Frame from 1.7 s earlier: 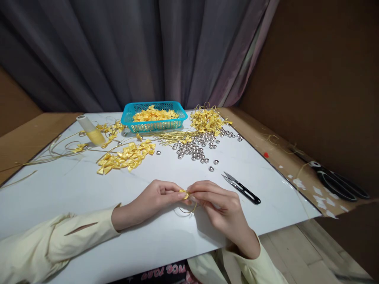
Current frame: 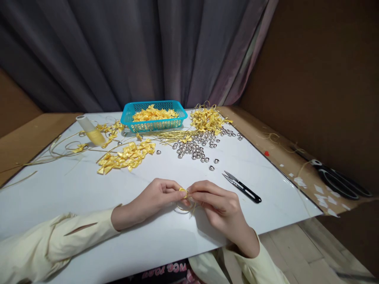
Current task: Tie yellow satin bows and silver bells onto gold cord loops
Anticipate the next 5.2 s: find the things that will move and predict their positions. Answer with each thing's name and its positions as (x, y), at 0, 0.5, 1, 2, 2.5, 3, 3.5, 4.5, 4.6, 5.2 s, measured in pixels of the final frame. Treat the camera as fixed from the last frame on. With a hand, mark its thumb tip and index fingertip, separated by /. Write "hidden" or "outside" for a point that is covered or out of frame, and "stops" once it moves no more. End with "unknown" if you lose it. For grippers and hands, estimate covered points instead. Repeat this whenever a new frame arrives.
right hand: (204, 196)/(187, 202) (210, 184)/(204, 188) (196, 200)/(188, 207) (194, 200)/(187, 208) (195, 200)/(186, 207) (195, 201)/(187, 210) (195, 201)/(187, 208) (195, 201)/(187, 209) (195, 200)/(187, 208) (193, 198)/(189, 208)

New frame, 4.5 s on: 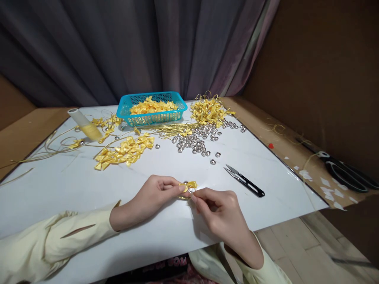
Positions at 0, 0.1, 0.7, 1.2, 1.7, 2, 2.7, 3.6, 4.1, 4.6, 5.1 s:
yellow satin bow with silver bell and gold cord loop: (188, 187) (188, 187) (188, 184) (188, 180) (187, 179) (186, 180) (186, 177) (187, 180) stops
left hand: (187, 187)/(189, 196) (187, 187)/(189, 195) (186, 186)/(190, 190) (185, 182)/(189, 186) (185, 182)/(187, 187) (185, 182)/(188, 186) (183, 179)/(188, 182) (185, 182)/(188, 189) stops
right hand: (196, 196)/(188, 204) (196, 195)/(188, 204) (194, 194)/(189, 203) (197, 191)/(192, 197) (201, 192)/(191, 198) (202, 195)/(191, 197) (199, 191)/(192, 198) (197, 191)/(193, 200) (199, 194)/(195, 201) (201, 196)/(197, 202) (202, 198)/(198, 201)

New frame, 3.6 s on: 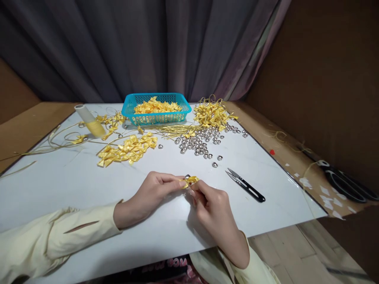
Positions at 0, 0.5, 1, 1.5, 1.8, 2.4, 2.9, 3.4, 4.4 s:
yellow satin bow with silver bell and gold cord loop: (189, 181) (190, 182) (190, 182) (190, 182) (189, 181) (190, 179) (189, 189) (189, 196) (191, 193)
left hand: (188, 183)/(190, 191) (188, 183)/(192, 186) (189, 183)/(193, 187) (187, 183)/(191, 188) (187, 182)/(189, 189) (187, 181)/(191, 189) (190, 191)/(192, 198) (187, 195)/(189, 200) (189, 192)/(190, 197)
right hand: (199, 193)/(195, 202) (201, 195)/(197, 203) (202, 198)/(199, 204) (204, 200)/(201, 203) (204, 199)/(200, 203) (194, 189)/(190, 197) (200, 182)/(192, 179) (183, 185)/(177, 177) (186, 171)/(189, 162)

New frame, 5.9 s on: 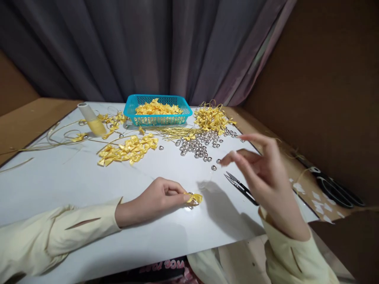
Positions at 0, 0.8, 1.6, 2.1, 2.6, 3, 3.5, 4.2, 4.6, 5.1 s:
yellow satin bow with silver bell and gold cord loop: (193, 199) (191, 199) (192, 199) (191, 194) (192, 195) (191, 194) (192, 194) (191, 192) stops
black thread snips: (242, 188) (242, 188) (242, 188) (242, 188) (242, 188) (242, 188) (240, 184) (249, 203) (205, 207) (205, 207)
left hand: (194, 199)/(191, 205) (192, 199)/(192, 206) (192, 198)/(191, 206) (192, 193)/(189, 200) (191, 194)/(190, 201) (191, 192)/(191, 201) (190, 193)/(192, 201) (191, 190)/(193, 198) stops
right hand: (233, 155)/(236, 140) (195, 199)/(195, 206) (256, 181)/(244, 153) (267, 220)/(264, 229) unknown

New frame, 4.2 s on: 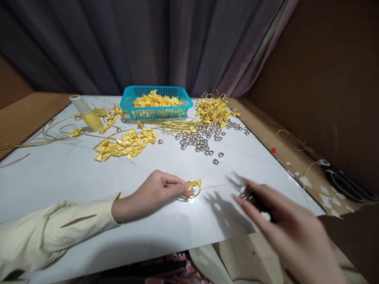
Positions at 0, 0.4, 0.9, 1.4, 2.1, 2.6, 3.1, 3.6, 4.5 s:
black thread snips: (255, 200) (207, 204) (207, 204) (205, 203) (204, 203) (205, 201) (249, 191) (256, 174) (261, 178)
right hand: (244, 197)/(241, 182) (205, 205)/(200, 184) (207, 208)/(199, 185) (206, 210)/(200, 185) (208, 211)/(198, 186) (209, 210)/(200, 184) (237, 188)/(237, 179) (253, 174)/(251, 168) (203, 190)/(195, 186)

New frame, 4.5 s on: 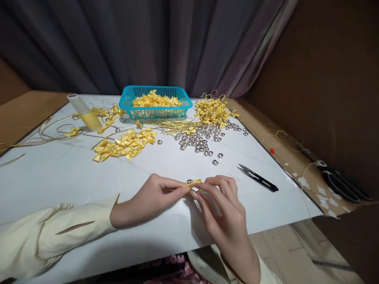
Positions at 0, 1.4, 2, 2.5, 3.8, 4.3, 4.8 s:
yellow satin bow with silver bell and gold cord loop: (192, 185) (191, 186) (191, 185) (190, 187) (190, 199) (192, 195) (193, 193)
left hand: (189, 189)/(194, 194) (189, 185)/(194, 193) (189, 188)/(197, 188) (188, 190)/(195, 193) (189, 194)/(189, 204) (190, 194)/(191, 203) (190, 196)/(192, 201)
right hand: (203, 191)/(194, 187) (224, 181)/(221, 173) (196, 193)/(188, 190) (197, 192)/(191, 190) (213, 191)/(208, 188) (206, 198)/(196, 199) (203, 195)/(196, 191)

